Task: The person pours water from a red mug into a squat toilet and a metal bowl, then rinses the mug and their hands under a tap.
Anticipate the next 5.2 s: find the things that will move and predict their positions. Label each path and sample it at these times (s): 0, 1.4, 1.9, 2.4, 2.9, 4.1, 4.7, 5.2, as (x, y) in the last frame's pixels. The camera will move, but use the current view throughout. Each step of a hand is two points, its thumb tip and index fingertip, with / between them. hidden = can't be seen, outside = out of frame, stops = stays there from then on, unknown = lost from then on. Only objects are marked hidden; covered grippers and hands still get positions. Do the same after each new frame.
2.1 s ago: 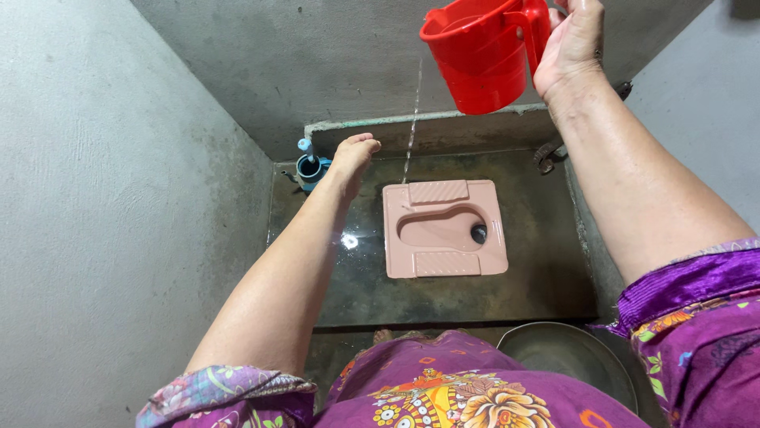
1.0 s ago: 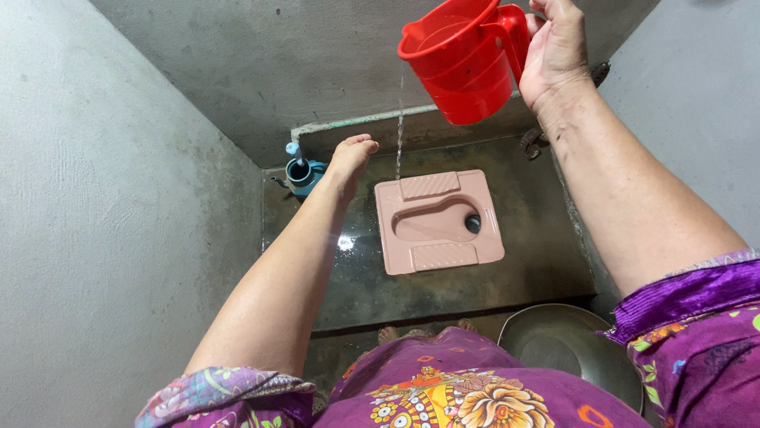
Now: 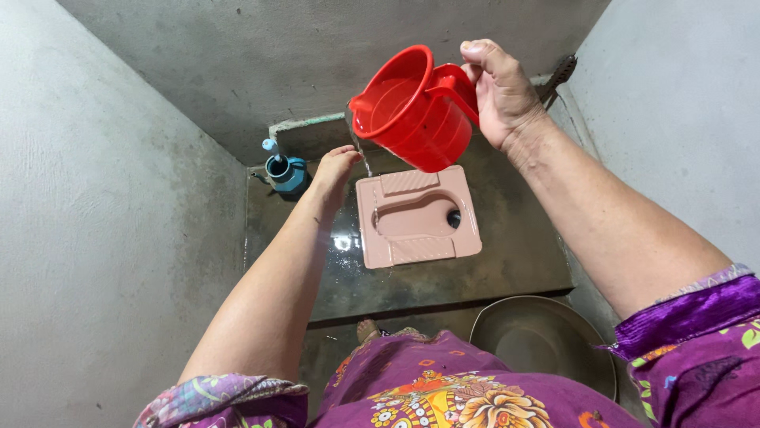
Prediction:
red plastic mug: (416, 111) (486, 143) (517, 140) (553, 132) (594, 117) hidden hidden (507, 42)
left hand: (359, 156)/(356, 147) (390, 163)/(387, 152) (403, 161)/(400, 151) (408, 160)/(404, 150) (410, 158)/(408, 149) (394, 149)/(391, 139) (375, 145)/(371, 135) (362, 146)/(357, 136)
right hand: (472, 47)/(477, 57) (556, 86)/(560, 93) (602, 83)/(594, 83) (654, 75)/(644, 73) (679, 62)/(692, 60) unknown

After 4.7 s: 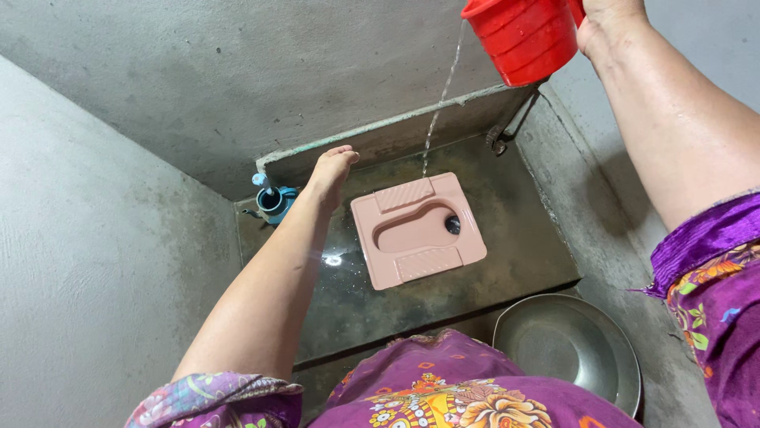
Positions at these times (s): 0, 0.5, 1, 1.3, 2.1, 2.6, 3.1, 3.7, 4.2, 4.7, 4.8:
red plastic mug: hidden (468, 47) (427, 67) (411, 82) (415, 112) (436, 115) (421, 100) (401, 119) (396, 118) (388, 121) (387, 119)
left hand: (357, 158)/(353, 149) (344, 160)/(339, 151) (340, 162)/(335, 154) (343, 159)/(338, 151) (351, 154)/(352, 149) (371, 138)/(373, 141) (383, 126)/(390, 133) (409, 84)/(399, 112) (395, 107)/(393, 104) (377, 95)/(375, 80) (376, 87)/(376, 72)

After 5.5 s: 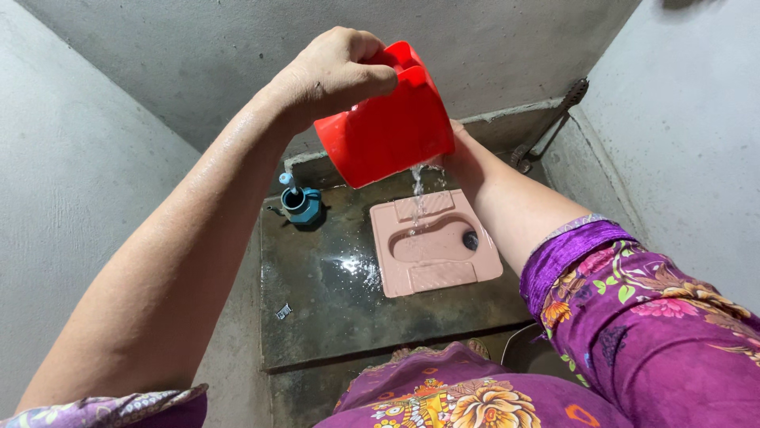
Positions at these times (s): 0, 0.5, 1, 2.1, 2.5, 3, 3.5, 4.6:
red plastic mug: (385, 121) (396, 100) (396, 111) (385, 109) (376, 118) (370, 127) (362, 139) (366, 158)
left hand: (380, 82)/(387, 67) (391, 68)/(392, 47) (404, 91)/(412, 64) (383, 109)/(405, 81) (370, 116)/(391, 89) (364, 127)/(386, 94) (353, 139)/(372, 107) (359, 158)/(356, 129)
right hand: (395, 94)/(382, 92) (407, 107)/(400, 97) (412, 128)/(405, 111) (430, 153)/(421, 140) (433, 154)/(418, 138) (435, 156)/(420, 143) (429, 159)/(419, 143) (385, 173)/(387, 137)

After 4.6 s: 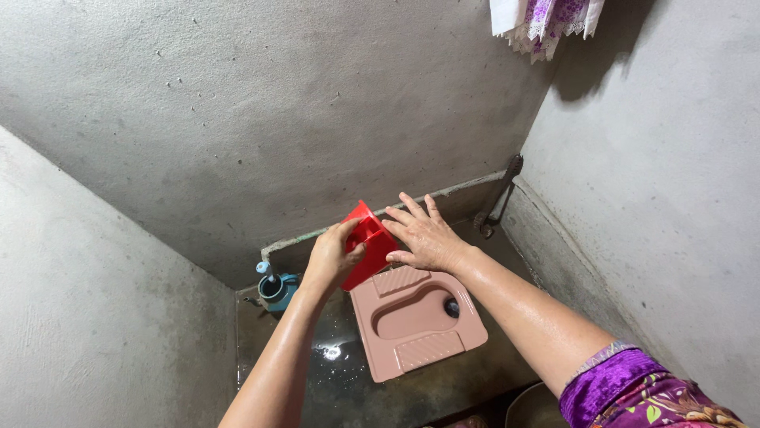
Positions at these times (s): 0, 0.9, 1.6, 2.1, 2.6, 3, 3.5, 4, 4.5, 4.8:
red plastic mug: (368, 245) (387, 255) (390, 281) (391, 279) (392, 279) (433, 289) (455, 285) (493, 277) (500, 274) (485, 265)
left hand: (362, 246)/(356, 219) (386, 229)/(385, 205) (416, 243)/(411, 245) (426, 246)/(418, 250) (423, 258)/(425, 254) (461, 246)/(440, 246) (480, 235)/(488, 245) (475, 251)/(490, 224) (472, 236)/(477, 226) (459, 233)/(469, 223)
right hand: (388, 256)/(384, 222) (414, 250)/(414, 255) (404, 280)/(409, 285) (406, 282)/(407, 279) (418, 282)/(424, 288) (428, 283)/(430, 288) (484, 287)/(489, 293) (536, 295)/(531, 291) (543, 284)/(534, 262) (535, 266)/(536, 236)

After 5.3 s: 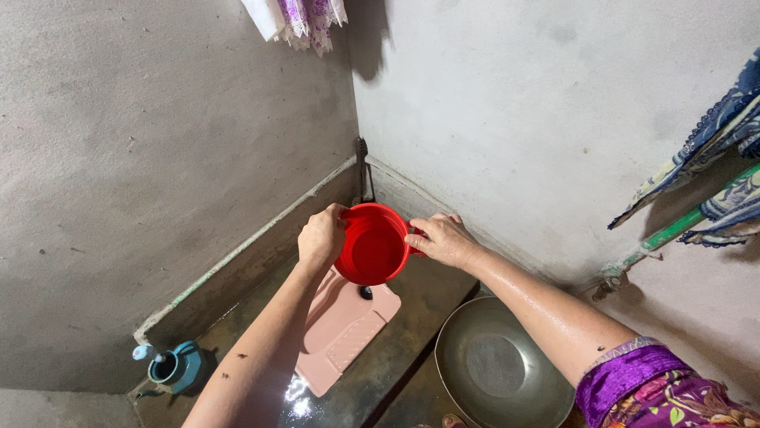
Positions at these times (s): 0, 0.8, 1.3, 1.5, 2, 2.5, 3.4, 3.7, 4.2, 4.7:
red plastic mug: (372, 244) (405, 248) (457, 260) (480, 272) (532, 327) (520, 364) (479, 349) (480, 357) (491, 370) (511, 342)
left hand: (341, 221)/(345, 212) (380, 220)/(384, 212) (432, 229)/(436, 222) (458, 240)/(460, 233) (505, 292)/(508, 287) (493, 347)/(494, 344) (459, 359)/(456, 352) (459, 367)/(456, 364) (469, 357)/(464, 362) (478, 329)/(479, 342)
right hand: (407, 240)/(411, 229) (438, 255)/(451, 258) (490, 272)/(501, 274) (516, 287)/(527, 286) (566, 344)/(583, 344) (538, 387)/(548, 379) (490, 377)/(498, 365) (492, 384)/(499, 375) (510, 372)/(516, 381) (546, 336)/(544, 345)

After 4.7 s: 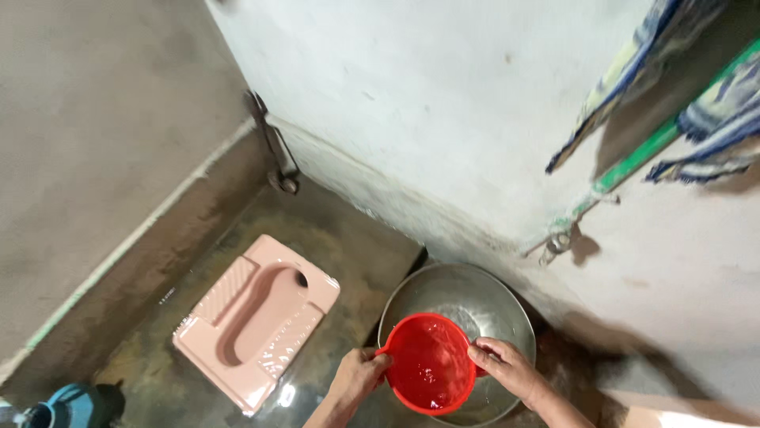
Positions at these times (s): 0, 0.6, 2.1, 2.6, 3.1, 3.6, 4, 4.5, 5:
red plastic mug: (430, 363) (262, 299) outside outside outside outside outside (43, 74) (95, 58)
left hand: (387, 354)/(391, 369) (183, 306)/(196, 321) outside outside outside outside outside outside outside
right hand: (469, 349)/(470, 357) (332, 290)/(325, 264) outside outside outside outside outside (8, 7)/outside outside

